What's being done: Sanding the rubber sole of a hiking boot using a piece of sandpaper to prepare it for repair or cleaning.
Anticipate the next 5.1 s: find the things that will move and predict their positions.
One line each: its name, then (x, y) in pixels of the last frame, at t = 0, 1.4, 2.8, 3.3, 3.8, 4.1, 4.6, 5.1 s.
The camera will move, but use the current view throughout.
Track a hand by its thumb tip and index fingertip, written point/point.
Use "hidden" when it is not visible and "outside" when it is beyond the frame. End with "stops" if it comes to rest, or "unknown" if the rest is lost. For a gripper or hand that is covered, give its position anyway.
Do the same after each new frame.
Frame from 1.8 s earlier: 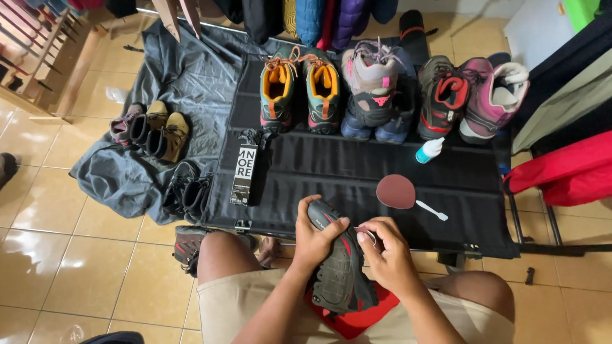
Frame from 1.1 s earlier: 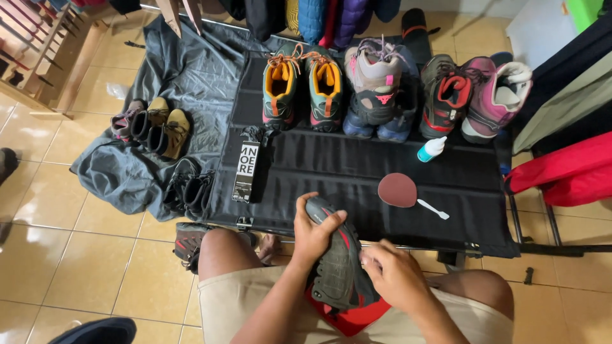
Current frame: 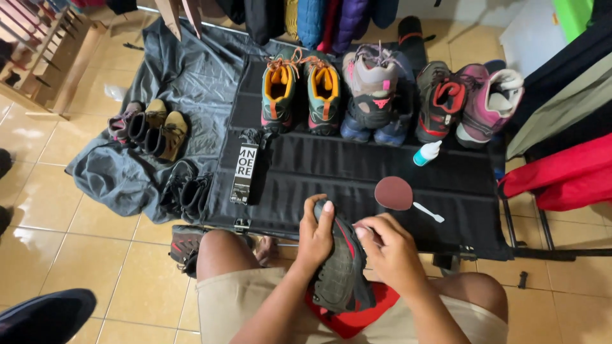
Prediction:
dark gray hiking boot with red trim: (340, 262) (335, 259) (345, 238) (346, 238) (347, 238) (339, 264) stops
folded reddish-brown sandpaper piece: (364, 230) (360, 241) hidden hidden hidden (371, 240) (364, 249) (364, 243)
left hand: (328, 204)/(327, 199) (344, 221)/(328, 198) (320, 230)/(302, 186) (189, 156)/(160, 150) (350, 241)/(339, 196) (348, 231)/(333, 200) (347, 224)/(325, 202) (345, 220)/(321, 201)
right hand: (361, 229)/(358, 227) (348, 257)/(349, 233) (375, 201)/(368, 193) unknown

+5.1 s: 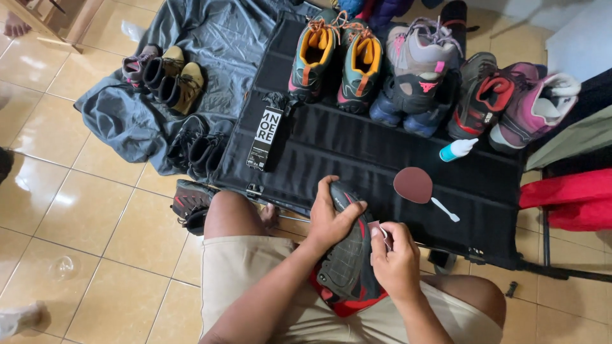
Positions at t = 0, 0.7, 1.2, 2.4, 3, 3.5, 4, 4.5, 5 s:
dark gray hiking boot with red trim: (348, 248) (349, 251) (351, 252) (349, 252) (350, 211) (344, 215) (365, 198) (352, 194) (343, 197)
folded reddish-brown sandpaper piece: (378, 231) (378, 235) (383, 240) (471, 209) (481, 218) stops
left hand: (362, 205)/(338, 182) (362, 206)/(338, 181) (362, 204)/(340, 181) (356, 196)/(339, 178) (345, 140)/(321, 140) (322, 151)/(310, 151) (354, 154)/(329, 143) (337, 151)/(314, 144) (328, 155)/(314, 147)
right hand: (377, 233)/(380, 230) (376, 236)/(378, 232) (381, 234)/(382, 232) (461, 209)/(467, 202) (369, 243)/(383, 203) (378, 253)/(375, 210) (394, 242)/(397, 206) (401, 205)/(384, 205) (394, 249)/(392, 214)

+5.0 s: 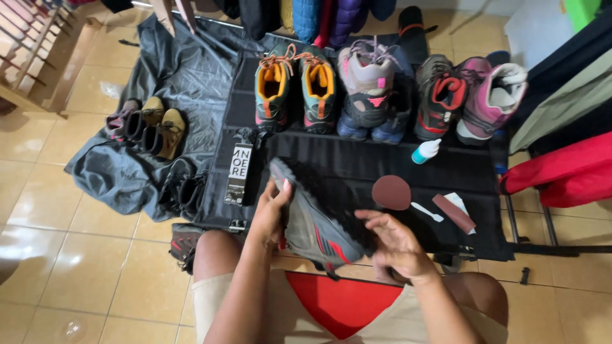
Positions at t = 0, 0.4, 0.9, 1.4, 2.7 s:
dark gray hiking boot with red trim: (318, 218) (351, 259) (356, 273) (358, 282) (341, 221)
left hand: (296, 179)/(285, 173) (363, 250)/(331, 210) (335, 222)/(343, 204) (336, 215)/(348, 214) (337, 223)/(325, 196)
right hand: (374, 261)/(368, 226) (367, 236)/(355, 208) (376, 223)/(361, 217) (373, 220)/(360, 225) (371, 197)/(374, 176)

